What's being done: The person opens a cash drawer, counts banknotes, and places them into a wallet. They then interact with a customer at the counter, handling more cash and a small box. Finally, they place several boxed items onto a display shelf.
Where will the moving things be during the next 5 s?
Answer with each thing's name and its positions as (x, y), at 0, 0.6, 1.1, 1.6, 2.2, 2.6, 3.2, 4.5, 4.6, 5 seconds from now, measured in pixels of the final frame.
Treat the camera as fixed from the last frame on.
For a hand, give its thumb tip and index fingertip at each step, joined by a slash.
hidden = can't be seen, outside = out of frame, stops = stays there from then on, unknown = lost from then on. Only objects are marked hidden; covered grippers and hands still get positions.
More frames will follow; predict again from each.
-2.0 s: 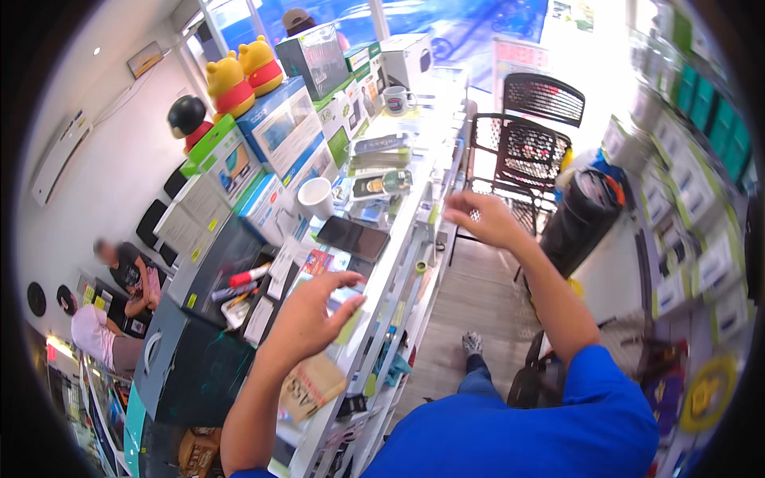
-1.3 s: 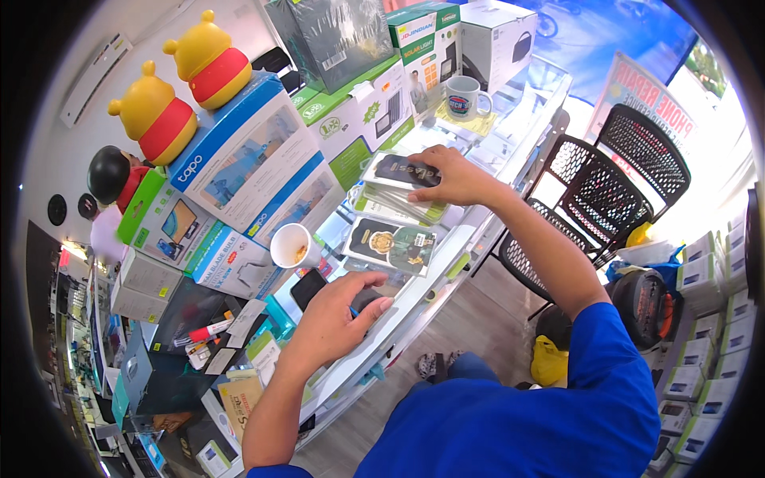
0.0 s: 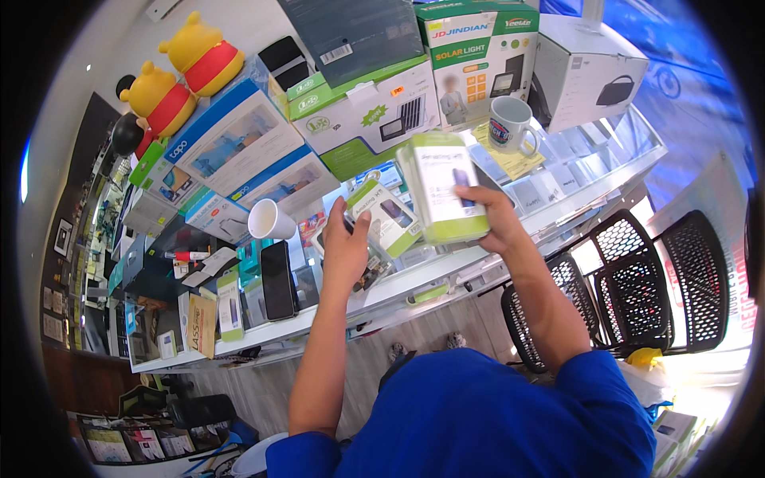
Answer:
dark screen protector pack with gold emblem: (359, 253) (353, 250) (323, 265) (450, 198) (472, 183) (474, 190) (421, 225) (489, 432) (499, 461) outside
stack of green and white screen protector packs: (442, 189) (564, 203) (558, 229) (562, 222) (533, 207) (527, 212) (533, 244) (450, 468) outside outside
left hand: (366, 213)/(340, 201) (372, 251)/(327, 224) (344, 272)/(294, 243) (463, 197)/(421, 175) (468, 189)/(438, 159) (465, 184)/(427, 162) (402, 229)/(408, 206) (479, 437)/(518, 391) (480, 470)/(533, 424) outside
right hand: (457, 189)/(437, 187) (590, 216)/(567, 197) (584, 243)/(563, 223) (591, 238)/(556, 195) (553, 215)/(540, 214) (549, 217)/(525, 204) (558, 249)/(522, 218) outside/(457, 455) outside/(452, 475) outside

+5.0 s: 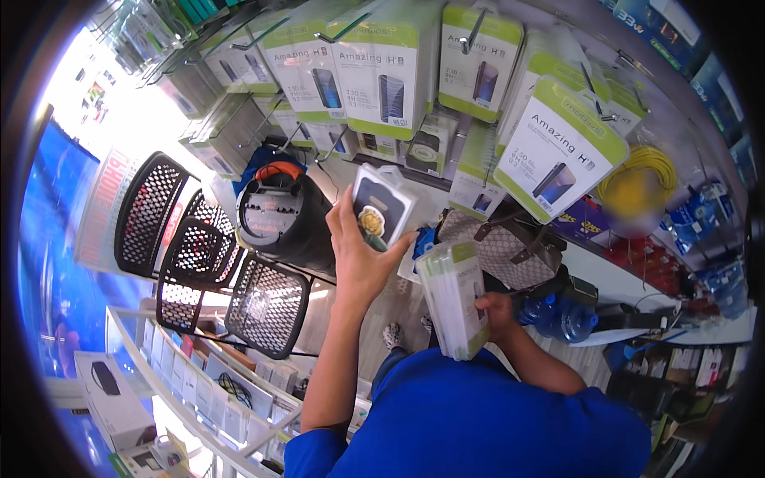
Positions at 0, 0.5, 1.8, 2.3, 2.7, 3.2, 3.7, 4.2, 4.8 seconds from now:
dark screen protector pack with gold emblem: (378, 213) (385, 200) (415, 163) stops
stack of green and white screen protector packs: (454, 299) (444, 318) (306, 315) (308, 343) (295, 358) (311, 321) (385, 252) (437, 279) (436, 287)
small bunch of green and white screen protector packs: hidden hidden hidden hidden hidden hidden (347, 265) (427, 178) (437, 174)
left hand: (408, 238)/(347, 190) (413, 232)/(352, 175) (328, 308)/(278, 305) (296, 335)/(274, 326) (270, 350)/(245, 337) (317, 312)/(276, 288) (399, 264)/(340, 216) (431, 206)/(354, 160) (422, 206)/(354, 156)
right hand: (480, 302)/(445, 295) (471, 328)/(437, 309) (338, 335)/(323, 305) (328, 374)/(294, 332) (312, 378)/(283, 330) (333, 360)/(316, 295) (388, 292)/(378, 240) (439, 292)/(415, 283) (443, 304)/(417, 294)

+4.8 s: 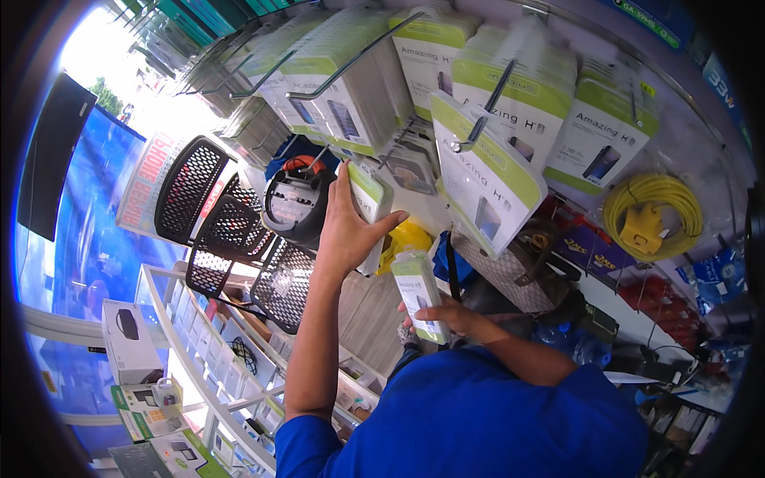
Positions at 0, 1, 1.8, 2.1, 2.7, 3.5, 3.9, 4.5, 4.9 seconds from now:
stack of green and white screen protector packs: (420, 296) (441, 291) (429, 290) (438, 296) (439, 297) (397, 303) (392, 279) (382, 181) (371, 187)
small bunch of green and white screen protector packs: (367, 197) (378, 280) (344, 240) (352, 205) (379, 193) (376, 195) (376, 195) hidden hidden
left hand: (401, 217)/(342, 165) (381, 271)/(366, 247) (398, 245)/(343, 210) (403, 217)/(340, 173) (428, 197)/(358, 172) (406, 283)/(378, 257) (405, 279)/(358, 240) (408, 203)/(348, 155) (397, 214)/(344, 154)
right hand: (419, 314)/(403, 299) (441, 291)/(427, 289) (427, 294)/(412, 289) (436, 302)/(422, 296) (436, 307)/(423, 299) (405, 341)/(392, 297) (443, 259)/(408, 269) (440, 265)/(419, 270) (443, 274)/(424, 276)

